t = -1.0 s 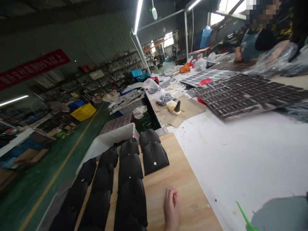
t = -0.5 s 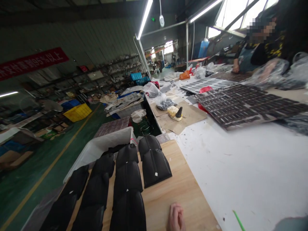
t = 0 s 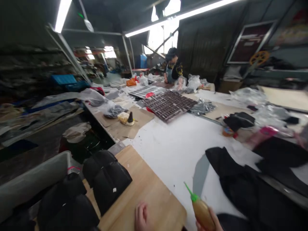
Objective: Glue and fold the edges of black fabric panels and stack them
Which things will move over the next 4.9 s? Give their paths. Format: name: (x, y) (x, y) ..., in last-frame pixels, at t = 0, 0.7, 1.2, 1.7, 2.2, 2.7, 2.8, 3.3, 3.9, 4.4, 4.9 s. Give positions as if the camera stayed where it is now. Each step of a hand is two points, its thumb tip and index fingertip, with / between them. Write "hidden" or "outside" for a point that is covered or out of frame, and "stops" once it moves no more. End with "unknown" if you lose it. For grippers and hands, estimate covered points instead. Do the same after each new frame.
glue squeeze bottle with green nozzle: (203, 212) outside outside outside outside outside outside (262, 230) (240, 212) (196, 209) (177, 189)
black fabric panel: (232, 223) (232, 223) outside (261, 222) (208, 177) (202, 190) (200, 190) (204, 186) (178, 226) (154, 217) (152, 218)
left hand: (145, 210)/(146, 206) (211, 219)/(214, 217) (224, 223)/(220, 215) (226, 215)/(231, 214) (200, 179)/(203, 177) (195, 179)/(195, 179) (191, 175)/(192, 174) (192, 171)/(193, 170) (174, 189)/(170, 187) (150, 187)/(148, 184) (167, 202)/(154, 186)
right hand: (206, 207)/(200, 204) outside outside outside/(267, 228) outside/(259, 226) outside/(256, 229) outside/(254, 230) (276, 230)/(255, 225) (251, 212)/(234, 205) (200, 204)/(194, 201) (175, 190)/(179, 182)

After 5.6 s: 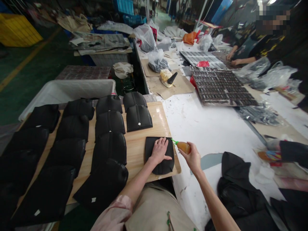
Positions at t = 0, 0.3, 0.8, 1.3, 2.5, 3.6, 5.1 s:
glue squeeze bottle with green nozzle: (183, 147) (183, 148) (183, 148) (184, 154) (187, 166) (187, 172) (189, 182)
right hand: (180, 148)/(186, 143) (179, 149)/(185, 143) (180, 149)/(185, 144) (181, 154)/(187, 149) (184, 168)/(190, 162) (185, 174)/(191, 168) (186, 183)/(192, 176)

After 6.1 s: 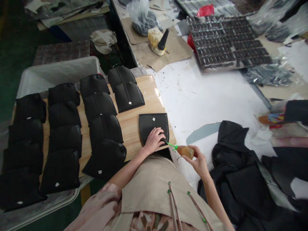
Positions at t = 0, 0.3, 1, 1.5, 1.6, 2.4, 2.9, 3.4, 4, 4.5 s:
glue squeeze bottle with green nozzle: (185, 151) (186, 153) (190, 152) (187, 152) (188, 152) (186, 153) (183, 155) (182, 157) (183, 155) hidden
left hand: (164, 142)/(165, 139) (164, 142)/(165, 139) (170, 136)/(167, 133) (169, 136)/(166, 133) (169, 136)/(166, 133) (163, 147)/(164, 136) (163, 148)/(163, 136) (163, 149)/(163, 136) (163, 148)/(163, 136) (166, 145)/(165, 133)
right hand: (183, 155)/(187, 147) (183, 156)/(188, 147) (187, 155)/(194, 149) (184, 154)/(192, 148) (184, 154)/(192, 149) (183, 155)/(190, 149) (181, 158)/(188, 151) stops

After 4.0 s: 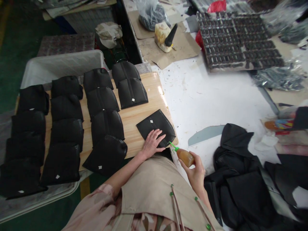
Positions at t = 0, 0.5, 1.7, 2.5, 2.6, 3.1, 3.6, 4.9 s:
glue squeeze bottle with green nozzle: (185, 157) hidden (177, 159) (181, 156) (180, 158) (176, 158) (175, 159) (199, 157)
left hand: (164, 148)/(165, 135) (167, 145)/(167, 132) (159, 146)/(166, 135) (160, 146)/(166, 135) (160, 145)/(166, 135) (159, 145)/(165, 135) (159, 144)/(165, 135) (170, 141)/(169, 130)

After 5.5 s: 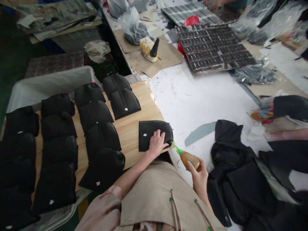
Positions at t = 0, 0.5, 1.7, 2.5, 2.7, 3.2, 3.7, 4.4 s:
glue squeeze bottle with green nozzle: (189, 160) (184, 160) (184, 155) (183, 159) (181, 159) (176, 161) (173, 162) (163, 163)
left hand: (168, 144)/(164, 134) (167, 146)/(165, 134) (164, 147)/(163, 136) (162, 145)/(163, 136) (161, 145)/(163, 136) (159, 144)/(163, 136) (159, 143)/(162, 136) (158, 138)/(162, 136)
right hand: (188, 161)/(193, 157) (181, 162)/(189, 155) (180, 157)/(188, 150) (179, 161)/(187, 154) (177, 162)/(185, 155) (174, 164)/(180, 156) (172, 165)/(178, 157) (161, 168)/(166, 158)

